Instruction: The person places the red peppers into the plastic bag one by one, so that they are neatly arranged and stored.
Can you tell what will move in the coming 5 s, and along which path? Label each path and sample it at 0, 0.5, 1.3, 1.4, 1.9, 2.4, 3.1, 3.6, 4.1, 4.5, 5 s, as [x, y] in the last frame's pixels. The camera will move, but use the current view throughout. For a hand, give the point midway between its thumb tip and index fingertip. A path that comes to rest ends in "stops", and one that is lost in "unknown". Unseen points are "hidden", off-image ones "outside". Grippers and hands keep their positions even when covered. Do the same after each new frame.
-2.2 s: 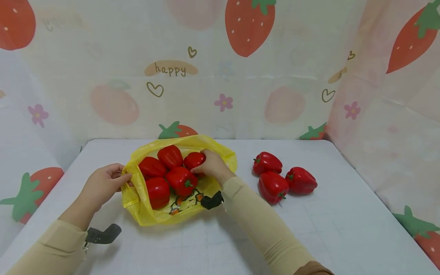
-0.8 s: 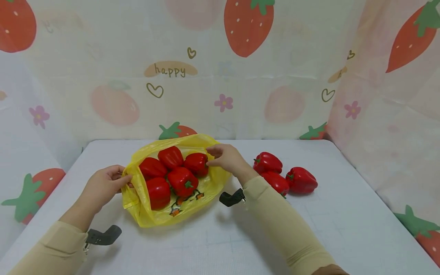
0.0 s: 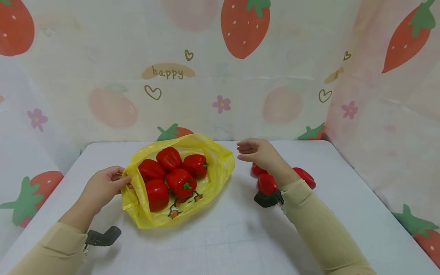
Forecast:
red bell pepper: [268, 186] [268, 186] [268, 186] [272, 189] [268, 193] [266, 194] [263, 196] [261, 196] [261, 184] [254, 169] [232, 158]
right hand: [233, 150] [256, 152] [267, 171] [267, 173] [264, 180] [262, 185] [260, 187] [259, 187] [258, 177] [252, 163] [232, 153]

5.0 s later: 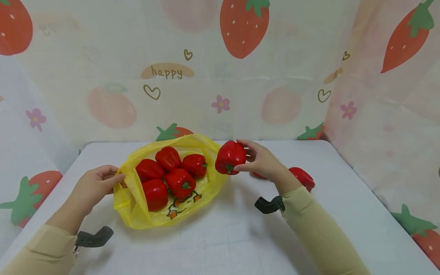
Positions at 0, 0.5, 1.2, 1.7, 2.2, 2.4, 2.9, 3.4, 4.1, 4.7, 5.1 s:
red bell pepper: [230, 158] [202, 156] [170, 160] [163, 163] [159, 164] [159, 166] [158, 167] stops
right hand: [231, 153] [204, 152] [173, 155] [166, 159] [163, 160] [164, 160] [166, 162] [170, 160] [187, 152] [214, 149] [239, 147]

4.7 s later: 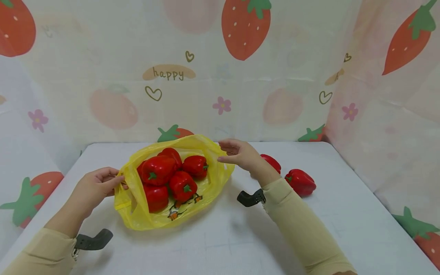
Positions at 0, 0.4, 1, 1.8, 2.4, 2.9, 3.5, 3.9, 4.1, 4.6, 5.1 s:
red bell pepper: [300, 183] [300, 183] [300, 183] [299, 182] [297, 185] [294, 187] [293, 187] [292, 186] [290, 187] [288, 186] [292, 173]
right hand: [216, 150] [240, 148] [274, 154] [291, 168] [294, 176] [295, 180] [291, 182] [288, 182] [287, 182] [285, 182] [288, 171]

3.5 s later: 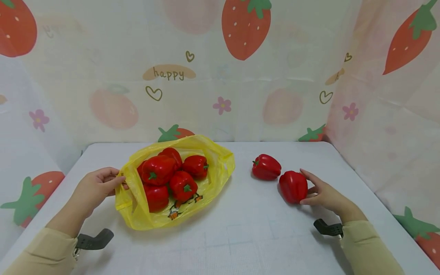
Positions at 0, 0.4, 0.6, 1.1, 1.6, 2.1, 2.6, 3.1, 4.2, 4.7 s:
red bell pepper: [293, 186] [292, 186] [290, 186] [288, 186] [292, 173] [272, 159] [247, 149] [219, 147] [188, 154] [184, 155]
right hand: [291, 182] [289, 182] [287, 182] [285, 182] [289, 171] [271, 157] [248, 148] [222, 147] [191, 152] [186, 152]

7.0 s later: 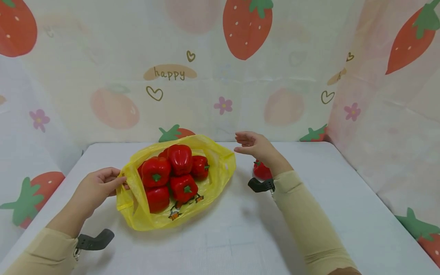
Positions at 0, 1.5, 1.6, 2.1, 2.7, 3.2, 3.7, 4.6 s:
red bell pepper: [263, 170] [268, 167] [267, 168] [267, 166] [267, 164] [264, 155] [240, 154] [214, 168]
right hand: [231, 142] [266, 164] [266, 165] [265, 165] [267, 161] [265, 152] [242, 150] [216, 162]

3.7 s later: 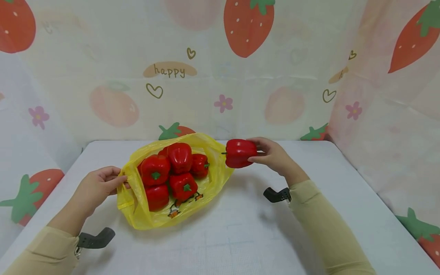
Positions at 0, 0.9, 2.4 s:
red bell pepper: [241, 153] [214, 167] [209, 179]
right hand: [243, 149] [216, 161] [211, 167]

